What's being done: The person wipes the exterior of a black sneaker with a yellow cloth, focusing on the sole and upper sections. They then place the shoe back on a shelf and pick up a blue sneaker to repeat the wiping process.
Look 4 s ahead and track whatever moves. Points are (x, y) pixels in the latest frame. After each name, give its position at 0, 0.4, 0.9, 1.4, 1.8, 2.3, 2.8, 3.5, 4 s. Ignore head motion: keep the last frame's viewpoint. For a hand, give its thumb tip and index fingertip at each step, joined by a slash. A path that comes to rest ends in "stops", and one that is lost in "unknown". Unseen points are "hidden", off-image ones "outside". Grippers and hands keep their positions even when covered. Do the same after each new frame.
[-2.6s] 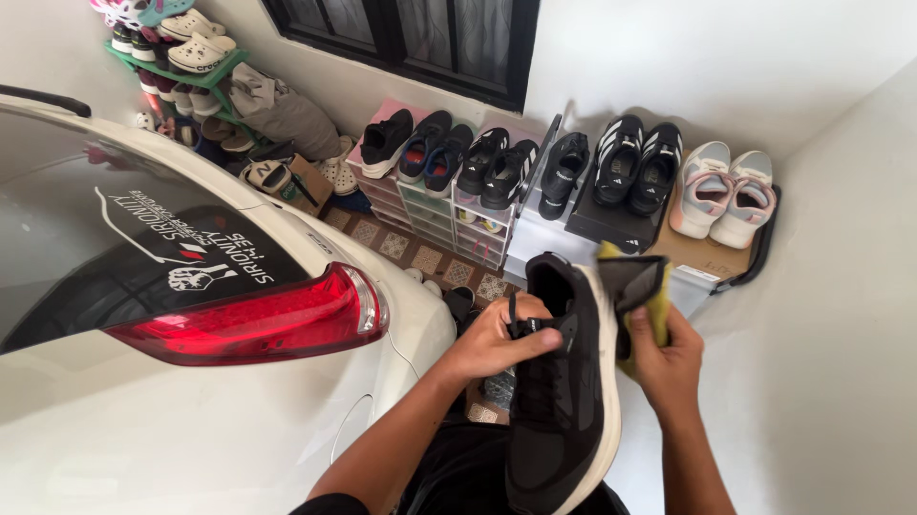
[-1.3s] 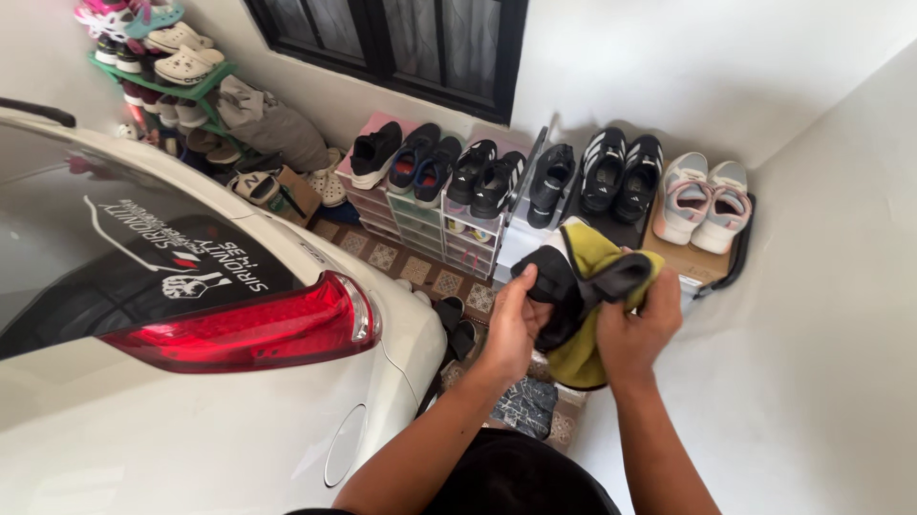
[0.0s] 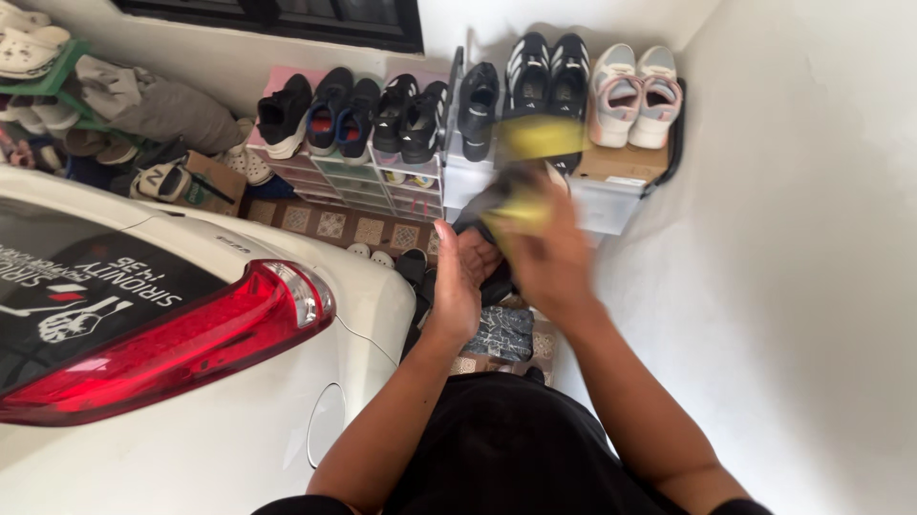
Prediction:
black sneaker with white sole: (484, 229) (458, 203) (472, 187) (501, 252) (492, 216) (477, 197) (490, 190) (469, 174) (489, 205)
yellow and grey cloth: (533, 175) (527, 275) (506, 243) (533, 156) (563, 239) (531, 289) (520, 250) (539, 320) (515, 292)
left hand: (430, 225)/(501, 214) (368, 202)/(444, 180) (400, 195)/(454, 180) (445, 204)/(480, 192) (428, 206)/(474, 185) (401, 190)/(462, 175) (402, 191)/(482, 174) (365, 172)/(444, 145) (400, 189)/(455, 180)
right hand: (515, 221)/(519, 192) (545, 272)/(532, 252) (516, 277)/(507, 241) (527, 210)/(531, 172) (558, 243)/(566, 221) (544, 285)/(540, 264) (517, 287)/(509, 249) (540, 293)/(536, 273) (485, 311)/(464, 282)

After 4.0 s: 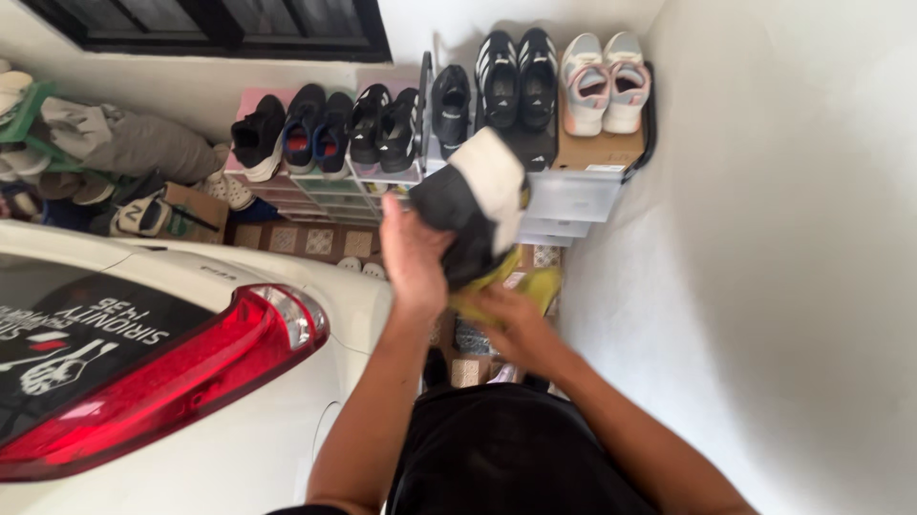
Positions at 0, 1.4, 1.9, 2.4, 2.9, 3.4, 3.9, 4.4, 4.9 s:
black sneaker with white sole: (476, 205) (488, 205) (474, 246) (468, 290) (469, 246) (481, 246) (537, 176) (459, 256) (488, 247)
yellow and grey cloth: (509, 290) (509, 236) (522, 204) (462, 223) (519, 186) (520, 191) (500, 246) (521, 221) (559, 217)
left hand: (383, 196)/(439, 182) (393, 195)/(451, 186) (371, 213)/(456, 183) (362, 211)/(456, 159) (324, 211)/(438, 165) (349, 202)/(442, 173) (359, 206)/(435, 188) (358, 214)/(429, 201) (366, 223)/(421, 196)
right hand: (480, 312)/(457, 284) (505, 285)/(475, 265) (517, 231)/(502, 197) (496, 266)/(455, 253) (542, 215)/(522, 187) (534, 229)/(522, 222) (508, 287)/(487, 290) (546, 249)/(514, 231) (561, 222)/(567, 192)

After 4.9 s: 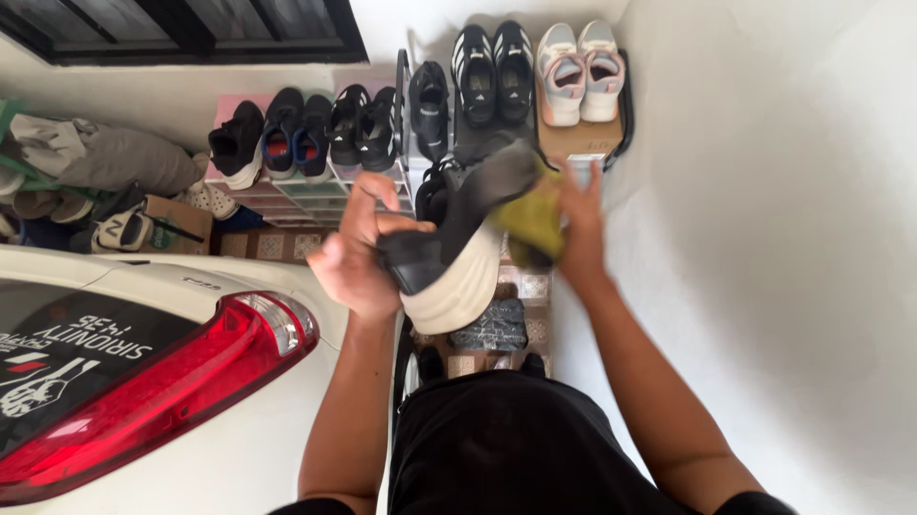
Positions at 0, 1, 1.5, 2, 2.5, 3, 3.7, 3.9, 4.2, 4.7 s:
black sneaker with white sole: (456, 246) (548, 223) (529, 240) (458, 206) (442, 232) (439, 222) (452, 233) (461, 221) (406, 214) (448, 220)
yellow and grey cloth: (530, 212) (518, 173) (627, 203) (656, 213) (522, 177) (586, 188) (519, 223) (592, 170) (465, 238) (526, 172)
left hand: (330, 232)/(387, 201) (461, 229)/(466, 217) (443, 229)/(483, 229) (408, 217)/(437, 203) (456, 249)/(465, 267) (436, 246)/(444, 244) (454, 252)/(452, 230) (466, 245)/(463, 233) (464, 257)/(441, 233) (434, 216)/(461, 205)
right hand: (533, 216)/(535, 186) (522, 275)/(530, 232) (523, 288)/(533, 238) (620, 208)/(634, 191) (506, 190)/(524, 163) (619, 164)/(610, 185) (551, 234)/(537, 209) (568, 200)/(568, 196) (503, 254)/(474, 225) (516, 229)/(522, 206)

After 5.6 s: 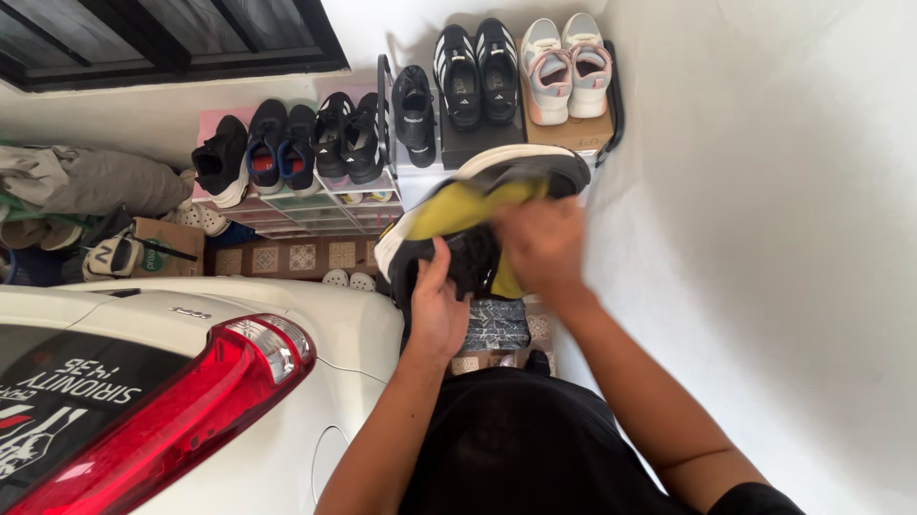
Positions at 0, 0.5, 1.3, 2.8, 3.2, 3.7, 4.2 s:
black sneaker with white sole: (473, 236) (458, 230) (492, 244) (520, 245) (559, 199) (550, 198) (549, 192)
yellow and grey cloth: (480, 207) (544, 190) (570, 222) (529, 214) (533, 227) (536, 230) (526, 232)
left hand: (436, 243)/(448, 224) (432, 263)/(450, 241) (455, 268)/(488, 252) (465, 243)/(515, 237) (472, 234)/(516, 238) (463, 236)/(512, 235) (470, 231)/(524, 238)
right hand: (501, 222)/(499, 214) (574, 173)/(575, 154) (598, 212)/(594, 186) (551, 251)/(549, 224) (561, 256)/(555, 226) (568, 261)/(555, 233) (526, 282)/(507, 256)

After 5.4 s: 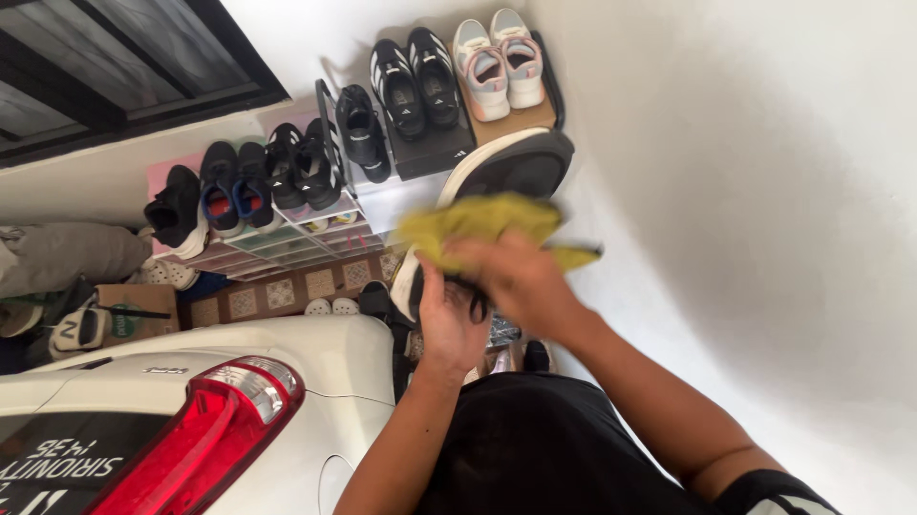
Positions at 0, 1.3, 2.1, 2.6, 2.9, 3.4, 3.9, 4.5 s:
black sneaker with white sole: (490, 186) (441, 260) (418, 270) (419, 285) (410, 262) (413, 277) (446, 217) (492, 191)
yellow and grey cloth: (484, 232) (479, 225) (474, 232) (414, 249) (598, 218) (456, 225) (488, 241) (455, 256)
left hand: (420, 252)/(468, 228) (492, 268)/(507, 279) (473, 292)/(479, 292) (474, 289)/(479, 281) (428, 288)/(439, 281) (456, 285)/(465, 284) (431, 260)/(456, 244) (435, 251)/(466, 232)
right hand: (491, 258)/(465, 240) (491, 265)/(474, 235) (502, 257)/(481, 244) (450, 260)/(424, 250) (608, 185)/(606, 179) (506, 226)/(469, 219) (486, 278)/(495, 244) (511, 271)/(495, 258)

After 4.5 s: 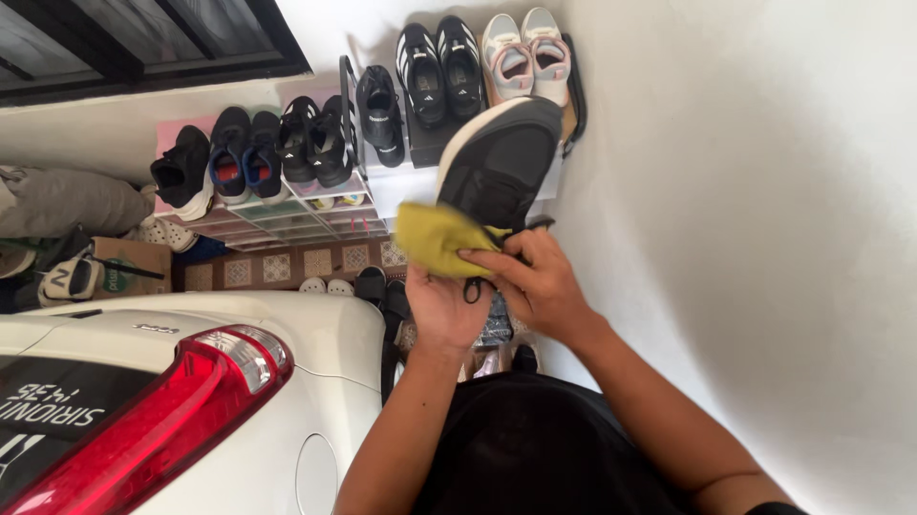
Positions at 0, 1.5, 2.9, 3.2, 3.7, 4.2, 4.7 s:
black sneaker with white sole: (490, 179) (444, 184) (459, 237) (461, 196) (436, 203) (473, 195) (464, 176)
yellow and grey cloth: (444, 240) (488, 230) (481, 181) (485, 125) (467, 125) (546, 118) (565, 207)
left hand: (425, 233)/(458, 217) (393, 238)/(419, 221) (407, 208)/(469, 194) (400, 208)/(457, 189) (389, 210)/(441, 193) (403, 202)/(464, 189) (373, 196)/(452, 178)
right hand: (499, 264)/(484, 248) (490, 257)/(485, 227) (489, 216)/(486, 209) (504, 141)/(505, 111) (474, 147)/(477, 128) (566, 137)/(574, 119) (610, 168)/(594, 169)

